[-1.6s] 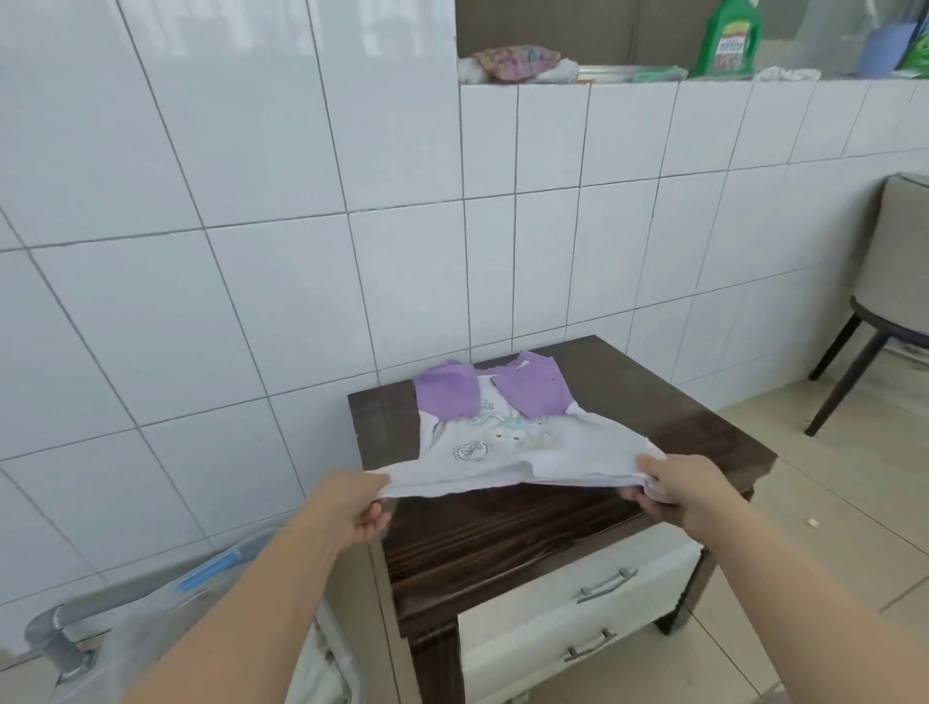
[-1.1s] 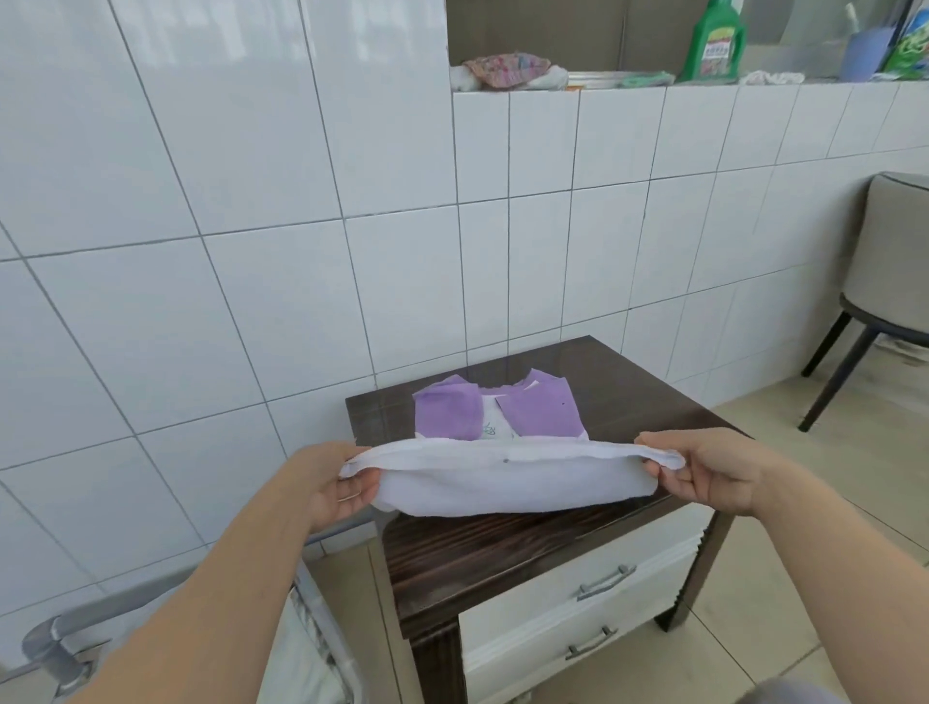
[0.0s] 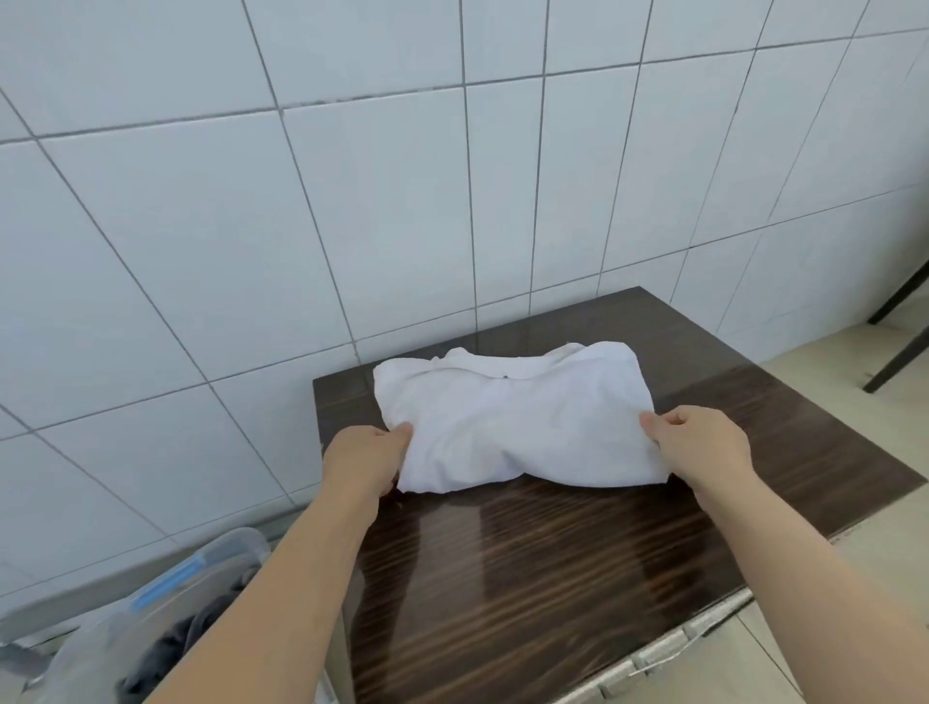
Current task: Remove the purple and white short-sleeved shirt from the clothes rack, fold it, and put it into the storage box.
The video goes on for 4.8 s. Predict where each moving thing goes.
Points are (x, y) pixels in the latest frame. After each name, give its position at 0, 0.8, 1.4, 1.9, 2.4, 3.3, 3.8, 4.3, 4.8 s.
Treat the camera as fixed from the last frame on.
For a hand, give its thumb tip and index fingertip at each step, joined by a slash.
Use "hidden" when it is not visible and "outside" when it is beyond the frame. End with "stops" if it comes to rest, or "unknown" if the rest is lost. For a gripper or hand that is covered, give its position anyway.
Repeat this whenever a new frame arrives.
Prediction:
purple and white short-sleeved shirt: (520, 421) (532, 501) (515, 469) (520, 464) (512, 487) (493, 295) (481, 535) (447, 531) (196, 632)
left hand: (404, 413)/(402, 445) (357, 499)/(357, 497) (498, 488)/(468, 392) (498, 459)/(446, 432) (461, 467)/(433, 453) (451, 294)/(411, 253) (426, 500)/(387, 489) (379, 516)/(303, 493) (131, 606)/(89, 564)
right hand: (647, 403)/(652, 435) (721, 476)/(701, 469) (555, 425)/(575, 386) (572, 421)/(573, 381) (593, 497)/(596, 482) (587, 269)/(583, 271) (547, 474)/(566, 509) (495, 499)/(555, 453) (261, 565)/(253, 485)

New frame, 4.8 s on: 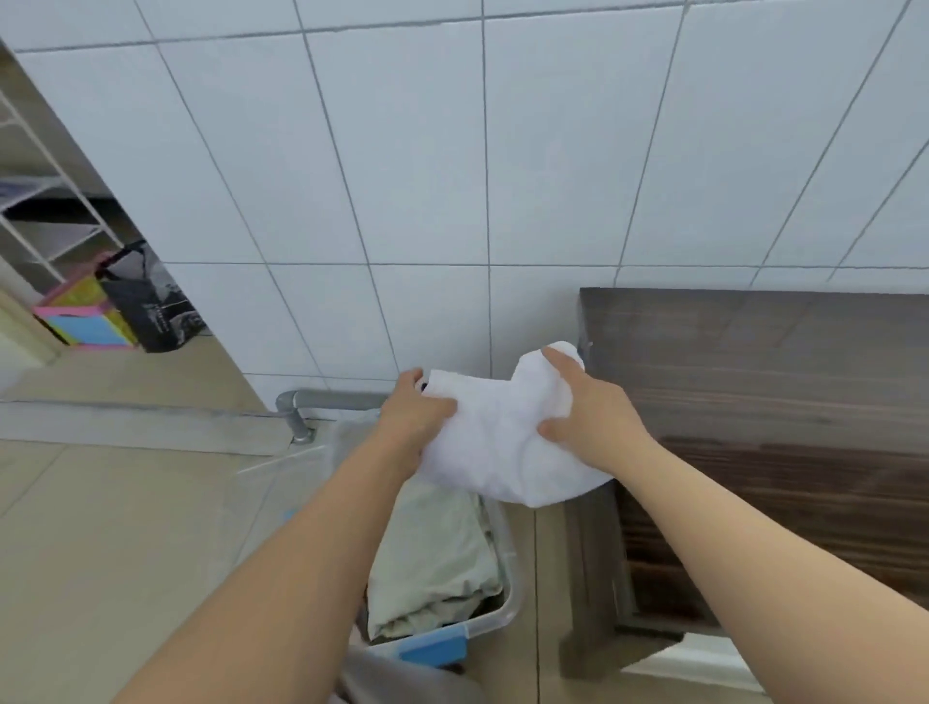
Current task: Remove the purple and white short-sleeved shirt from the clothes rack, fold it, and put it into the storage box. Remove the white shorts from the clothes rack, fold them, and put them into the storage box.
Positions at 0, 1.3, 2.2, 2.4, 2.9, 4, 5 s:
purple and white short-sleeved shirt: (501, 435) (428, 571) (456, 592) hidden hidden hidden hidden
left hand: (445, 402)/(416, 364) (424, 588)/(423, 566) (558, 402)/(551, 385) (874, 409)/(857, 396) unknown
right hand: (537, 414)/(539, 352) (444, 590)/(457, 557) (549, 437)/(555, 442) (884, 457)/(878, 464) unknown

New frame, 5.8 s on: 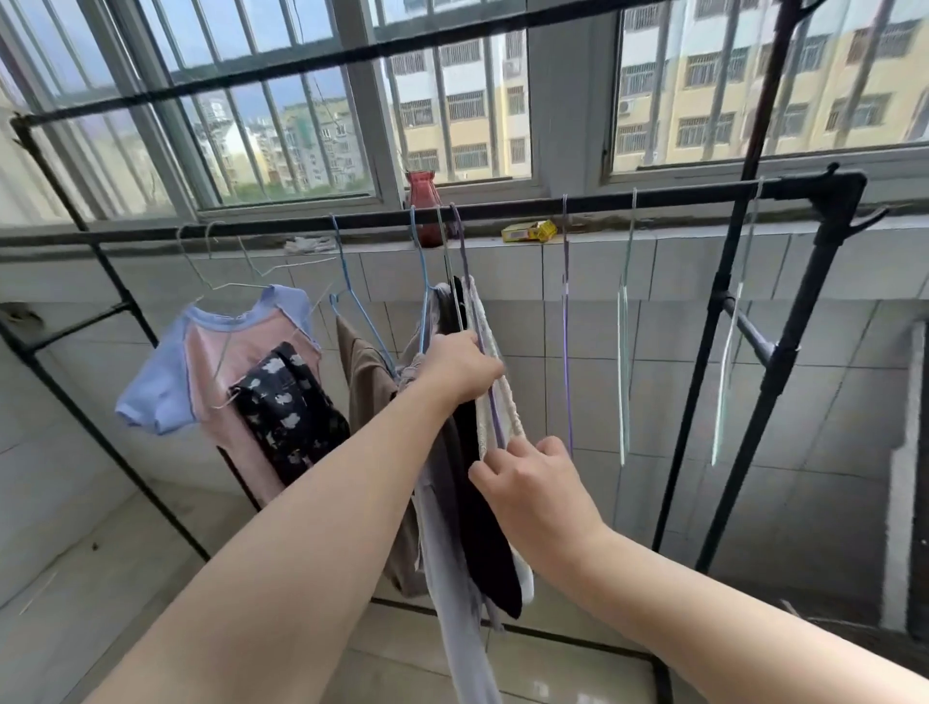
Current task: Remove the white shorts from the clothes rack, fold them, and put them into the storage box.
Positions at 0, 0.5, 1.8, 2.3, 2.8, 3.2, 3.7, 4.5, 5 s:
white shorts: (502, 428) (499, 432) outside outside outside outside hidden hidden hidden
purple wire hanger: (483, 348) (451, 364) (475, 346) (475, 346) hidden hidden hidden hidden hidden
left hand: (496, 366)/(488, 365) (438, 359)/(446, 371) (372, 635)/(337, 631) outside outside unknown
right hand: (534, 493)/(508, 509) (514, 466)/(501, 473) (371, 616)/(322, 604) outside outside unknown

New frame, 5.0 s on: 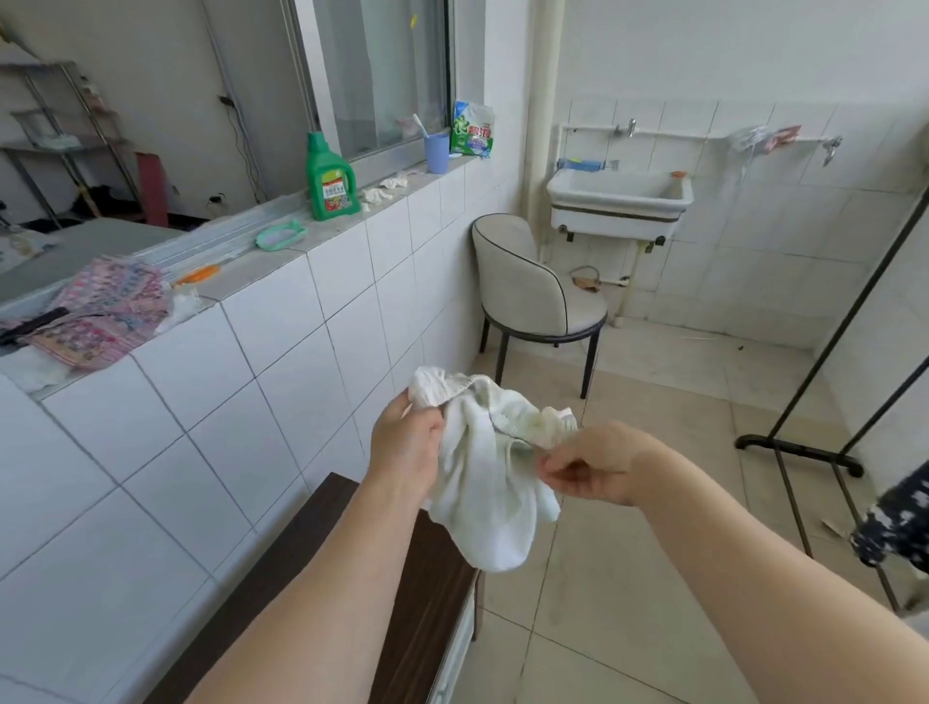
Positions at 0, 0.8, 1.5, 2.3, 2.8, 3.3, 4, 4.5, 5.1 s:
white shorts: (486, 464) (508, 465) (528, 490) (516, 388) (481, 469) (441, 454) (401, 476) (409, 435) (414, 419)
left hand: (441, 421)/(442, 397) (459, 446)/(466, 443) (420, 407)/(430, 409) (359, 337)/(376, 283) (380, 368)/(388, 354) (310, 380)/(304, 370) (287, 458)/(287, 418) (316, 356)/(305, 365) (370, 315)/(312, 297)
right hand: (547, 469)/(542, 459) (526, 468)/(530, 426) (649, 421)/(662, 429) (638, 338)/(617, 305) (533, 431)/(563, 421) (569, 359)/(556, 363) (492, 371)/(480, 349) (455, 299)/(460, 306) (401, 301)/(384, 288)

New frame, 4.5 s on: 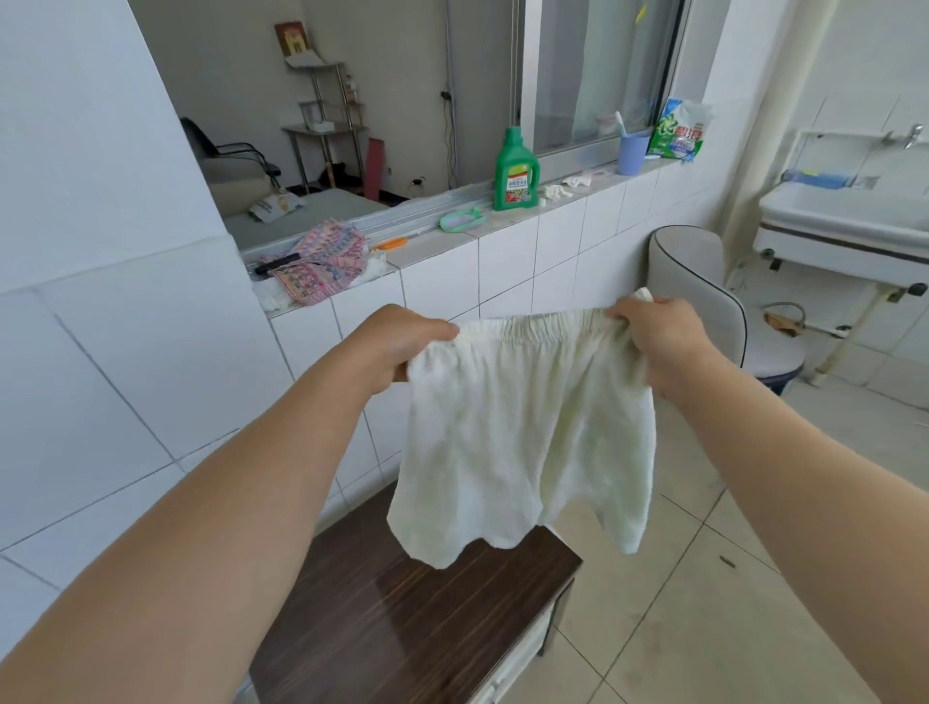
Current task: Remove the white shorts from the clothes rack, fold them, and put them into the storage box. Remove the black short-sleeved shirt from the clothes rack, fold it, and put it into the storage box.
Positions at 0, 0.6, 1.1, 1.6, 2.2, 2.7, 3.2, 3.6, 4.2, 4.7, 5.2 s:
white shorts: (525, 428) (533, 414) (522, 458) (327, 551) outside outside outside outside hidden hidden hidden
left hand: (461, 332)/(450, 338) (517, 305)/(471, 279) (476, 395)/(480, 392) (241, 499)/(230, 517) outside outside outside (194, 669)/(200, 648) (587, 506)/(592, 474) outside unknown
right hand: (607, 307)/(611, 315) (551, 297)/(537, 282) (552, 396)/(523, 393) (369, 549)/(367, 506) outside outside outside (227, 693)/(240, 661) (621, 546)/(638, 541) outside unknown

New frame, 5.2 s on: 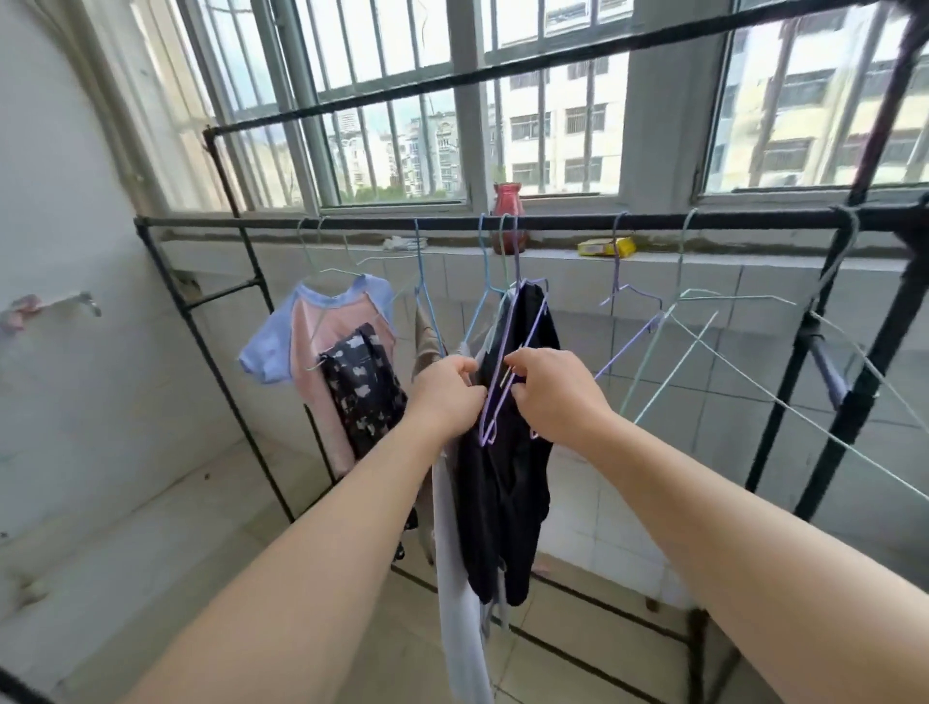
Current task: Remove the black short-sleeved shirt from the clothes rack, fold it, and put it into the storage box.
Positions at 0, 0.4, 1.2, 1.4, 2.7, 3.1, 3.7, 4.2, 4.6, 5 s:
black short-sleeved shirt: (505, 464) (467, 477) (526, 425) (531, 429) (507, 466) (518, 483) (496, 637) outside hidden hidden
purple wire hanger: (511, 351) (498, 357) (540, 340) (539, 335) (547, 336) (547, 336) (547, 336) hidden hidden hidden
pale green wire hanger: (496, 319) (496, 319) (496, 319) (496, 319) (471, 346) (457, 330) (488, 342) hidden hidden hidden
left hand: (482, 391)/(477, 366) (457, 405)/(468, 372) (494, 379)/(497, 343) (506, 361)/(498, 336) (466, 447)/(438, 439) (465, 454)/(457, 465) (416, 498)/(429, 496) outside unknown
right hand: (524, 380)/(504, 359) (507, 419)/(470, 401) (545, 359)/(526, 329) (534, 354)/(525, 347) (467, 325)/(468, 328) (463, 302)/(457, 328) (453, 412)/(464, 436) outside unknown

